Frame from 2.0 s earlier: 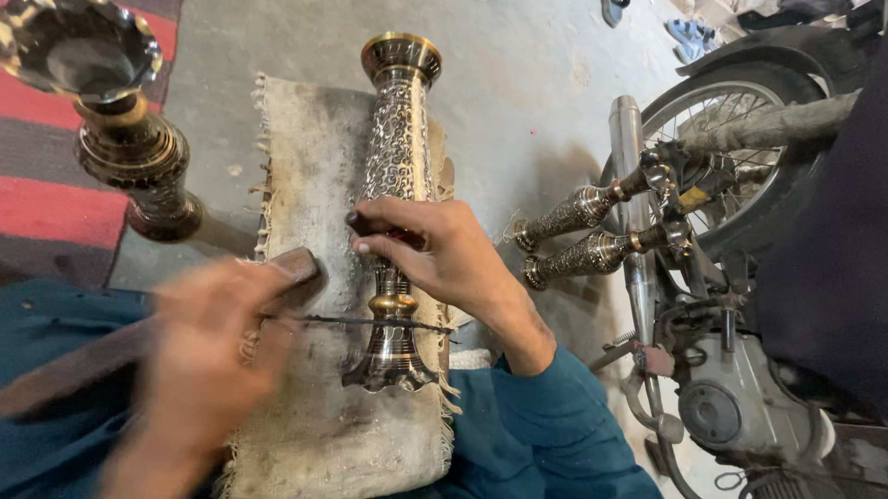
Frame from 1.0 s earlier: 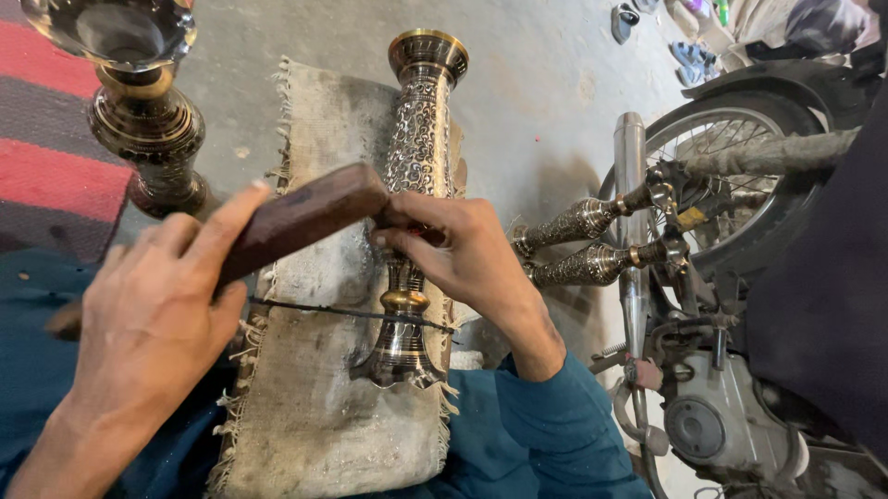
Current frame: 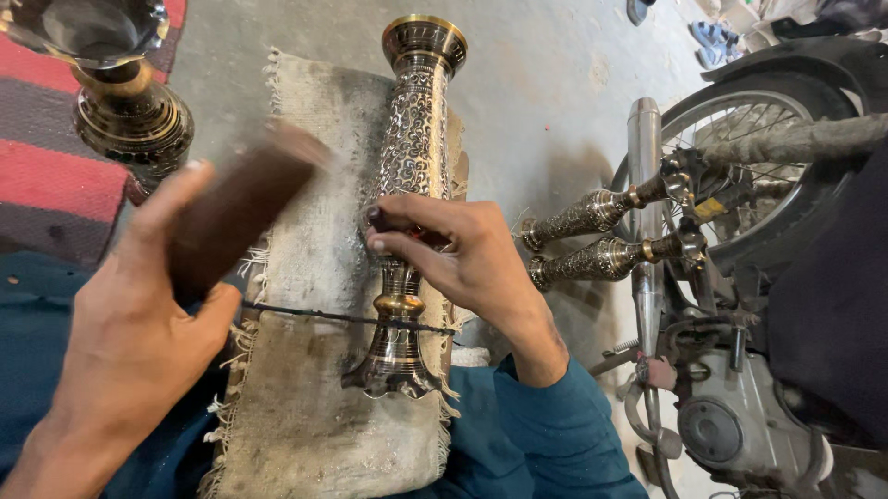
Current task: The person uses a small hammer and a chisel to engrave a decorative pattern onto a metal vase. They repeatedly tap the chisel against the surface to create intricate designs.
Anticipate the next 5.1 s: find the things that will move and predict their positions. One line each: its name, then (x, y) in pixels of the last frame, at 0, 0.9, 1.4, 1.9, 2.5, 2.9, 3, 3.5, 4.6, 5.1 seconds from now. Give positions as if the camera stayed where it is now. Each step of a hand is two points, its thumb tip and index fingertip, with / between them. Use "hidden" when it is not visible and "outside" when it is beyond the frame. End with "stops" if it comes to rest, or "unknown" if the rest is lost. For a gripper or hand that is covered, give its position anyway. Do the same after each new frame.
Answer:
dark wooden mallet stick: (211, 238) (221, 230) (262, 233) (270, 235) (283, 217) (292, 212) (298, 212) (330, 200) (363, 182) (331, 176)
small metal chisel: (380, 222) (398, 221) (414, 221) (422, 227) (439, 222) (449, 224) hidden hidden hidden (476, 235)
left hand: (231, 289)/(211, 175) (243, 281)/(238, 169) (260, 277)/(273, 162) (261, 271)/(297, 158) (265, 256)/(327, 146) (272, 250)/(342, 146) (277, 245)/(352, 149) (294, 220)/(388, 139) (328, 195)/(422, 130) (289, 198)/(391, 130)
right hand: (384, 242)/(375, 206) (402, 240)/(394, 199) (412, 242)/(405, 206) (424, 242)/(421, 207) (434, 242)/(430, 211) (442, 241)/(443, 213) (440, 245)/(443, 218) (449, 246)/(450, 226) (461, 248)/(464, 231) (468, 249)/(477, 230)

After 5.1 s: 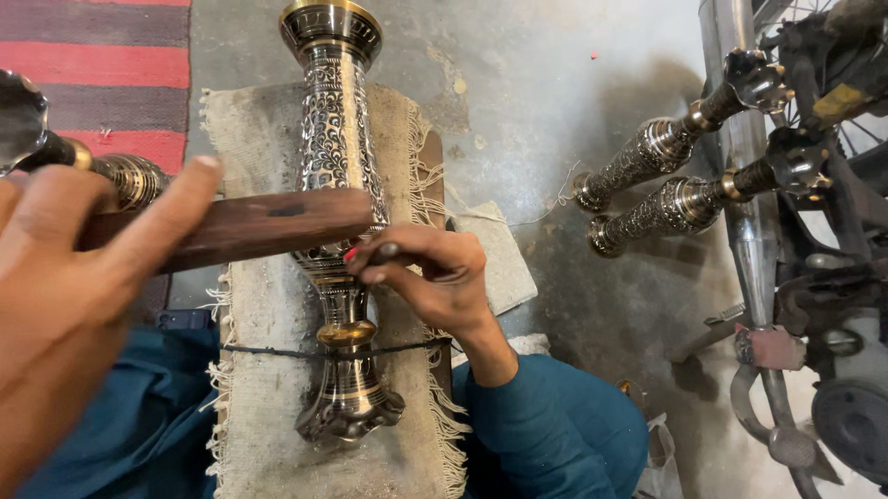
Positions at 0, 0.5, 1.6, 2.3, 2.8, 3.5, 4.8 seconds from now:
dark wooden mallet stick: (146, 241) (156, 351) (65, 405) (166, 348) (106, 332) (95, 324) (72, 319)
small metal chisel: (379, 255) (441, 250) (238, 269) (226, 267) (230, 270) (230, 270) (247, 266)
left hand: (121, 270)/(195, 173) (185, 375)/(178, 288) (182, 398)/(161, 347) (173, 394)/(147, 336) (139, 372)/(79, 284) (132, 359)/(73, 269) (119, 344)/(55, 247)
right hand: (376, 272)/(372, 251) (439, 256)/(446, 230) (250, 296)/(229, 260) (241, 285)/(221, 250) (247, 284)/(224, 251) (247, 288)/(221, 251) (262, 287)/(235, 248)

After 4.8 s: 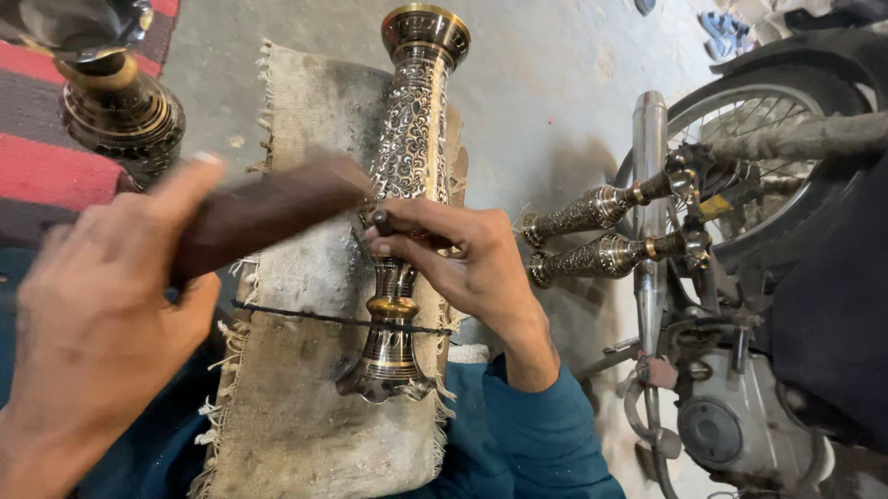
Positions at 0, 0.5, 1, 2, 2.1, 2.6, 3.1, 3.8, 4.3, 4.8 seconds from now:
dark wooden mallet stick: (194, 238) (208, 218) (240, 234) (272, 221) (275, 216) (286, 218) (313, 210) (327, 193) (332, 184) (277, 180)
small metal chisel: (382, 222) (392, 222) (406, 227) (431, 227) (433, 227) hidden hidden hidden hidden (488, 230)
left hand: (220, 275)/(211, 161) (235, 273)/(245, 162) (223, 254)/(271, 164) (261, 253)/(320, 148) (253, 249)/(325, 151) (264, 240)/(336, 159) (288, 220)/(373, 147) (304, 215)/(401, 136) (308, 200)/(406, 135) (253, 215)/(338, 129)
right hand: (388, 244)/(378, 203) (398, 243)/(392, 205) (409, 244)/(403, 206) (434, 242)/(433, 209) (433, 244)/(434, 210) (439, 244)/(439, 218) (441, 246)/(444, 227) (454, 247)/(456, 228) (461, 249)/(467, 229) (489, 233)/(499, 214)

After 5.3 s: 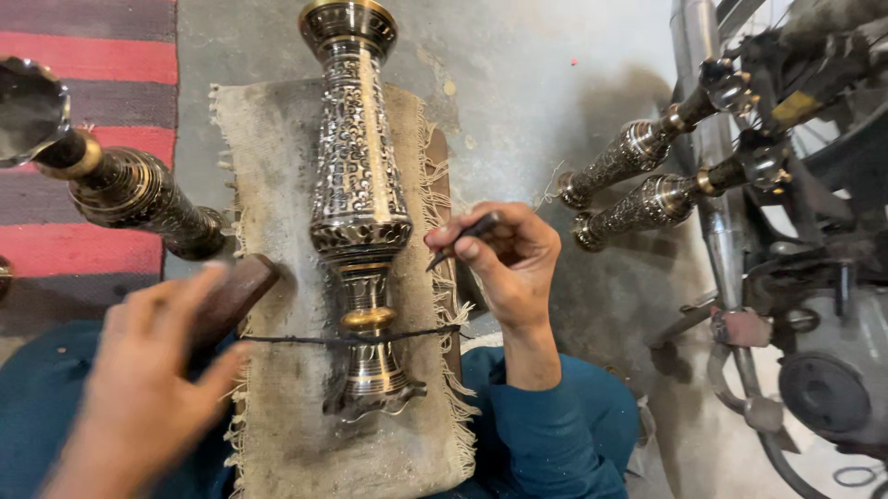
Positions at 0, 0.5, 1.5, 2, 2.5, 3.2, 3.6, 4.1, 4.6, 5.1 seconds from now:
dark wooden mallet stick: (155, 353) (122, 394) (160, 352) (163, 327) (127, 315) (116, 303) (116, 310) (131, 306) (148, 309) (159, 297)
small metal chisel: (462, 240) (431, 271) (258, 253) (262, 254) (267, 256) (274, 250) (277, 248) (294, 246) (309, 244) (325, 242)
left hand: (241, 362)/(217, 285) (422, 434)/(447, 405) (196, 374)/(165, 326) (195, 372)/(151, 278) (171, 354)/(114, 258) (162, 345)/(99, 250) (164, 345)/(98, 246) (159, 345)/(124, 247) (170, 333)/(141, 234) (173, 332)/(158, 228)
right hand: (465, 239)/(467, 217) (430, 273)/(433, 240) (271, 274)/(256, 237) (278, 271)/(255, 237) (280, 274)/(256, 248) (289, 265)/(259, 234) (293, 265)/(269, 233) (311, 265)/(286, 235) (323, 261)/(303, 223) (337, 263)/(318, 222)

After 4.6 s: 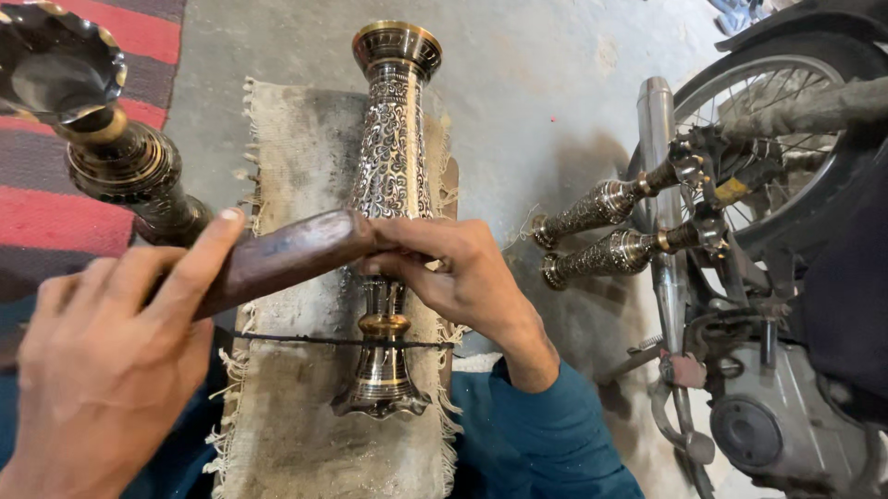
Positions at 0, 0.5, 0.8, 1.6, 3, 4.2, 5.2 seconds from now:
dark wooden mallet stick: (205, 288) (229, 278) (249, 268) (260, 260) (302, 245) (217, 257) (196, 358)
small metal chisel: (367, 245) (382, 245) (392, 244) hidden hidden (508, 234) (475, 269)
left hand: (205, 317)/(213, 213) (213, 317)/(238, 210) (229, 307)/(245, 192) (220, 295)/(271, 200) (237, 279)/(327, 186) (200, 317)/(211, 216) (437, 423)/(453, 404)
right hand: (376, 263)/(366, 225) (387, 266)/(379, 225) (395, 263)/(387, 228) (407, 263)/(402, 231) (424, 265)/(425, 237) (508, 237)/(516, 217) (470, 273)/(471, 240)

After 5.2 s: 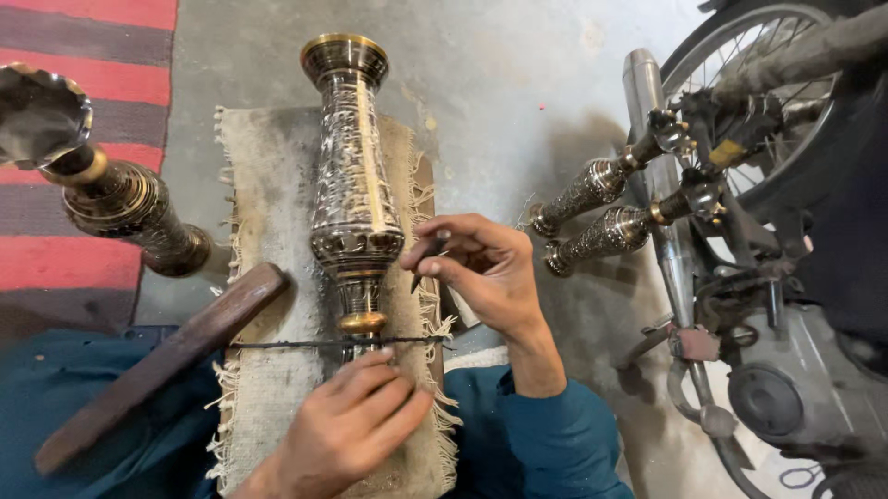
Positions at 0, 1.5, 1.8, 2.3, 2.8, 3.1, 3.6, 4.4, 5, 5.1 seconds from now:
dark wooden mallet stick: (164, 365) (154, 311) (155, 302) (153, 312) (157, 302) (151, 300) (166, 281) (181, 269) (206, 249) (209, 248)
small metal chisel: (429, 258) (314, 247) (315, 248) (321, 247) (328, 245) (332, 244) (342, 244) (362, 243) (376, 243) hidden
left hand: (408, 411)/(421, 390) (176, 355)/(136, 252) (172, 346)/(141, 237) (169, 339)/(150, 232) (162, 340)/(154, 230) (173, 337)/(153, 216) (169, 324)/(182, 217) (184, 303)/(205, 198) (188, 286)/(230, 186) (192, 279)/(240, 179)
right hand: (424, 262)/(421, 230) (321, 262)/(302, 234) (320, 263)/(305, 238) (324, 264)/(305, 235) (332, 263)/(316, 232) (340, 262)/(323, 233) (347, 260)/(334, 232) (361, 261)/(350, 232) (372, 257)/(363, 240) (373, 260)/(366, 242)

